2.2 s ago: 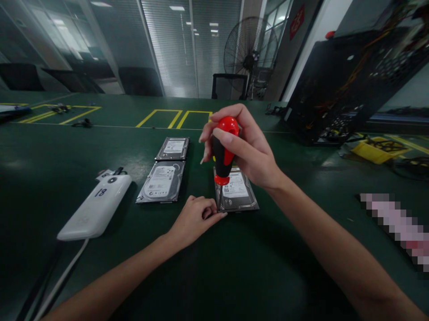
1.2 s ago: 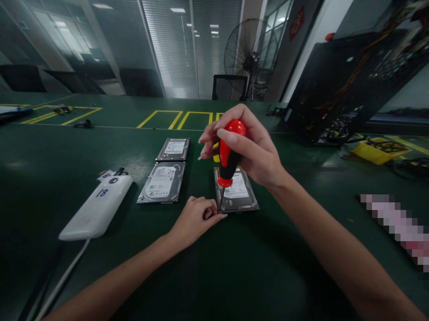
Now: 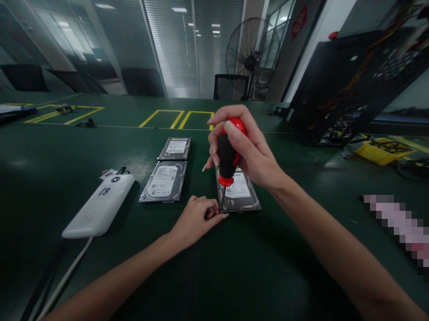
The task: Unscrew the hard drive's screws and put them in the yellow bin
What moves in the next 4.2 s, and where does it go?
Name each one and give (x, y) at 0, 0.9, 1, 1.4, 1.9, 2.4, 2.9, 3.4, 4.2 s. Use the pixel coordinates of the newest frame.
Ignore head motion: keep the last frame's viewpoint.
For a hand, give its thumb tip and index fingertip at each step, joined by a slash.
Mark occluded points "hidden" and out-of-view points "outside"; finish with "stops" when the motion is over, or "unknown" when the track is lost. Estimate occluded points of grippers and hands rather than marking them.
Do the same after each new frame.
right hand: (229, 129)/(214, 122) (223, 136)/(213, 121) (228, 131)/(211, 119) (232, 126)/(216, 127) (224, 137)/(221, 131) (226, 128)/(218, 128) (231, 122)/(220, 129) (229, 130)/(222, 123) (227, 135)/(229, 131)

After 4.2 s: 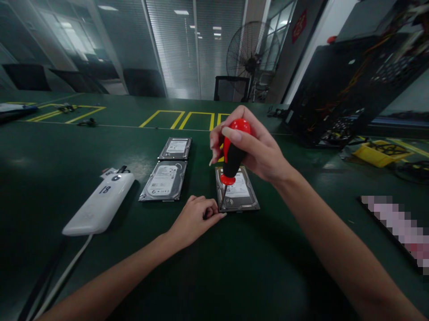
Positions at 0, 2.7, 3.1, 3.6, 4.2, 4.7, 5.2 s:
left hand: (225, 215)/(217, 217) (219, 296)/(211, 293) (230, 222)/(213, 214) (224, 215)/(215, 215) stops
right hand: (227, 134)/(228, 130) (223, 133)/(225, 126) (229, 125)/(224, 128) (233, 117)/(218, 121) (230, 127)/(223, 116) (234, 125)/(221, 128) (233, 125)/(219, 129)

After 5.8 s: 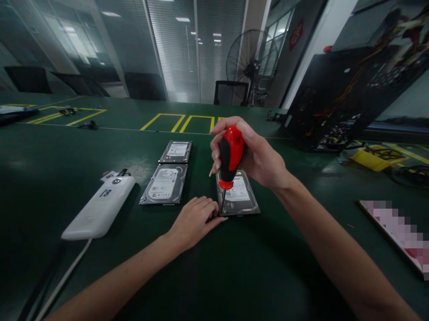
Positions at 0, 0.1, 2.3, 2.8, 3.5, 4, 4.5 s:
right hand: (237, 127)/(217, 135) (236, 130)/(216, 138) (230, 140)/(223, 139) (229, 141)/(220, 141) (230, 139)/(224, 139) (229, 141)/(228, 134) (232, 134)/(230, 140)

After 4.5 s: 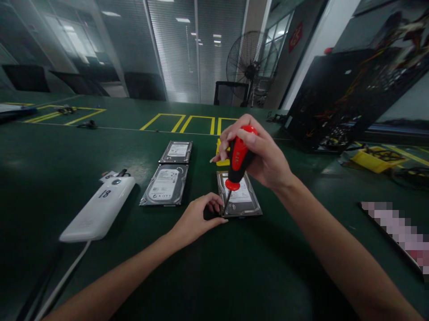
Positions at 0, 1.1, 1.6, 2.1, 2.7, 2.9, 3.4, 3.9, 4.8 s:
left hand: (227, 221)/(223, 207) (227, 220)/(223, 207) (227, 220)/(223, 207) (227, 220)/(223, 207) (226, 220)/(223, 207) (227, 220)/(224, 208) (224, 218)/(224, 194) (223, 217)/(215, 178) (226, 216)/(221, 181)
right hand: (239, 135)/(235, 140) (234, 145)/(235, 141) (249, 126)/(227, 143) (239, 135)/(221, 132) (251, 126)/(231, 138) (247, 133)/(233, 140) (247, 126)/(222, 137) (242, 138)/(230, 138) (241, 139)/(231, 139)

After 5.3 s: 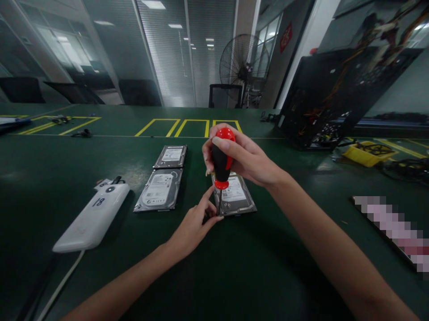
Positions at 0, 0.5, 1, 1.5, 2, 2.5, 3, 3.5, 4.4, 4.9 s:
left hand: (219, 217)/(217, 185) (219, 215)/(216, 184) (218, 215)/(216, 184) (219, 216)/(215, 185) (220, 217)/(216, 188) (219, 217)/(217, 190) (218, 218)/(220, 193) stops
right hand: (220, 142)/(212, 142) (220, 139)/(212, 140) (218, 135)/(211, 129) (223, 135)/(213, 135) (225, 132)/(213, 135) (214, 149)/(220, 142) (225, 131)/(211, 139) (214, 150)/(221, 141) (221, 139)/(213, 140) (224, 133)/(210, 126)

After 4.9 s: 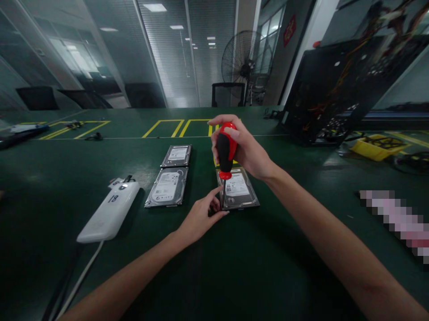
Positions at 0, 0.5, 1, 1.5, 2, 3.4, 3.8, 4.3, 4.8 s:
left hand: (226, 212)/(225, 188) (224, 212)/(224, 188) (224, 212)/(224, 188) (224, 211)/(224, 189) (224, 212)/(224, 189) (225, 212)/(220, 210) (225, 212)/(221, 209) (225, 211)/(222, 204) (223, 211)/(222, 206)
right hand: (225, 131)/(212, 125) (218, 146)/(221, 136) (218, 143)/(217, 136) (218, 139)/(215, 128) (220, 139)/(222, 138) (222, 132)/(213, 136) (218, 143)/(223, 140) (221, 137)/(214, 141) (215, 151)/(220, 142)

